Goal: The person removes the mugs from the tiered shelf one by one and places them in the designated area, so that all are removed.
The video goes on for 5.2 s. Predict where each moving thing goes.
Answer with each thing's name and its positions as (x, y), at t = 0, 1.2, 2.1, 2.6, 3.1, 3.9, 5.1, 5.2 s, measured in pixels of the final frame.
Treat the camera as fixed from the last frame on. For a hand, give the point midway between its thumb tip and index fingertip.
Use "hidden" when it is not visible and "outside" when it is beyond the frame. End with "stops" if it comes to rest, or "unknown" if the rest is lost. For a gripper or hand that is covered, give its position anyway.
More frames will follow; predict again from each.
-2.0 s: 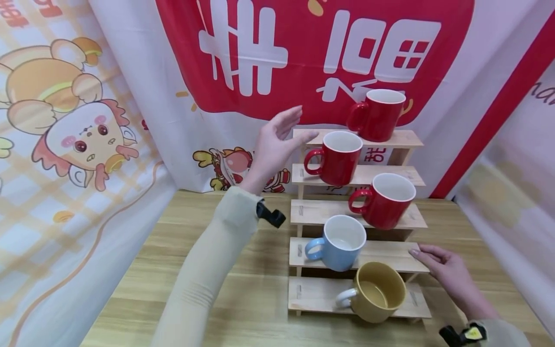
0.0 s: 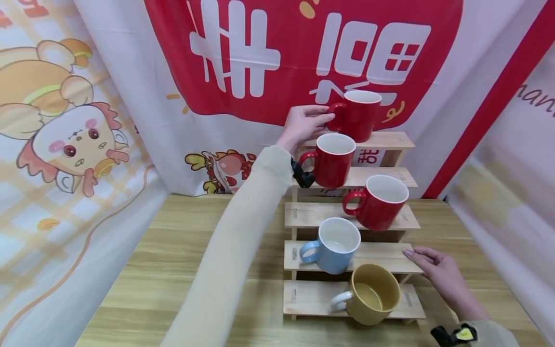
red mug: (358, 116) (336, 113) (280, 109) (245, 123) (212, 146) (185, 194) (180, 204) (180, 204)
left hand: (327, 112) (313, 106) (258, 104) (222, 119) (190, 146) (167, 200) (170, 210) (170, 209)

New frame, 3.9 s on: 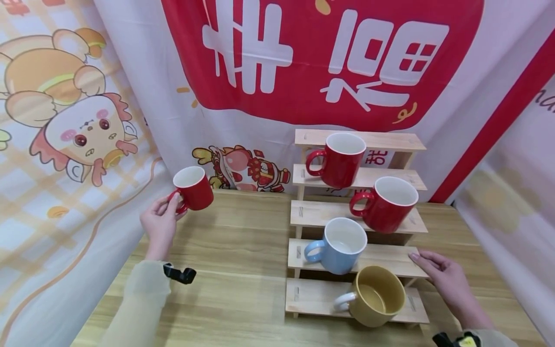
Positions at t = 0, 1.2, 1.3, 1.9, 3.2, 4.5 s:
red mug: (194, 188) (188, 198) stops
left hand: (175, 193) (176, 204) (177, 203) (174, 198) (277, 150) (318, 153)

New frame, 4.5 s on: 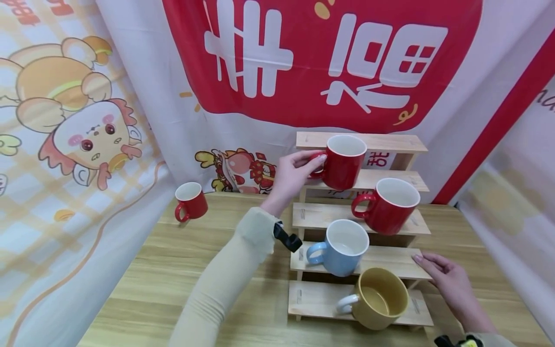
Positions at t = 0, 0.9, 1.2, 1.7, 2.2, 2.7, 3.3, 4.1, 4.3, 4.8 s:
red mug: (343, 161) (343, 160) (334, 154) (306, 154) (263, 157) (227, 168) (220, 189) (217, 203) stops
left hand: (319, 155) (318, 153) (308, 150) (280, 152) (236, 158) (204, 173) (203, 195) (205, 206) stops

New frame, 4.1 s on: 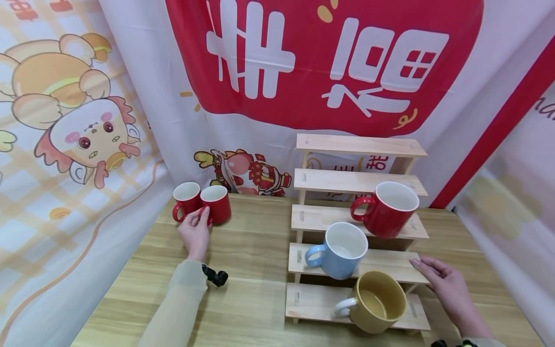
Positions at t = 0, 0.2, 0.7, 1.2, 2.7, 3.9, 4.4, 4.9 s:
left hand: (203, 207) (203, 207) (203, 206) (199, 206) (347, 187) (365, 205) stops

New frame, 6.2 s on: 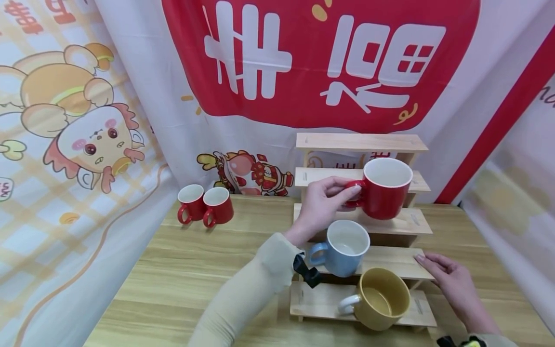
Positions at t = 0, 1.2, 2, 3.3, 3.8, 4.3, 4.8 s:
red mug: (385, 188) (317, 169) (253, 162) (249, 194) (247, 203) stops
left hand: (353, 186) (288, 172) (228, 171) (233, 199) (233, 207) stops

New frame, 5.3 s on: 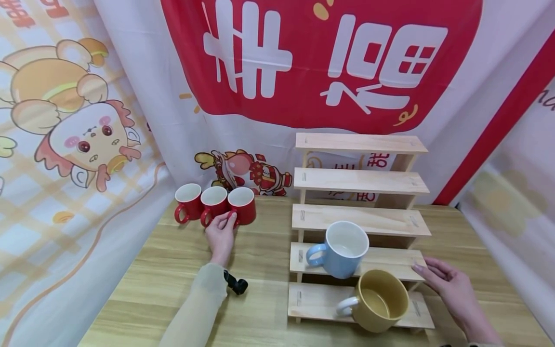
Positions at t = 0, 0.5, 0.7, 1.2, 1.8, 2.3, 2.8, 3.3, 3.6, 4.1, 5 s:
light blue mug: (344, 249) (344, 249) (344, 249) (344, 249) (344, 249) (344, 249) (345, 249) (345, 249) (344, 249) (345, 249) (326, 241)
left hand: (230, 212) (228, 207) (230, 200) (263, 201) (300, 231) (319, 251) (318, 250) (317, 248) (317, 249) (318, 249) (296, 243)

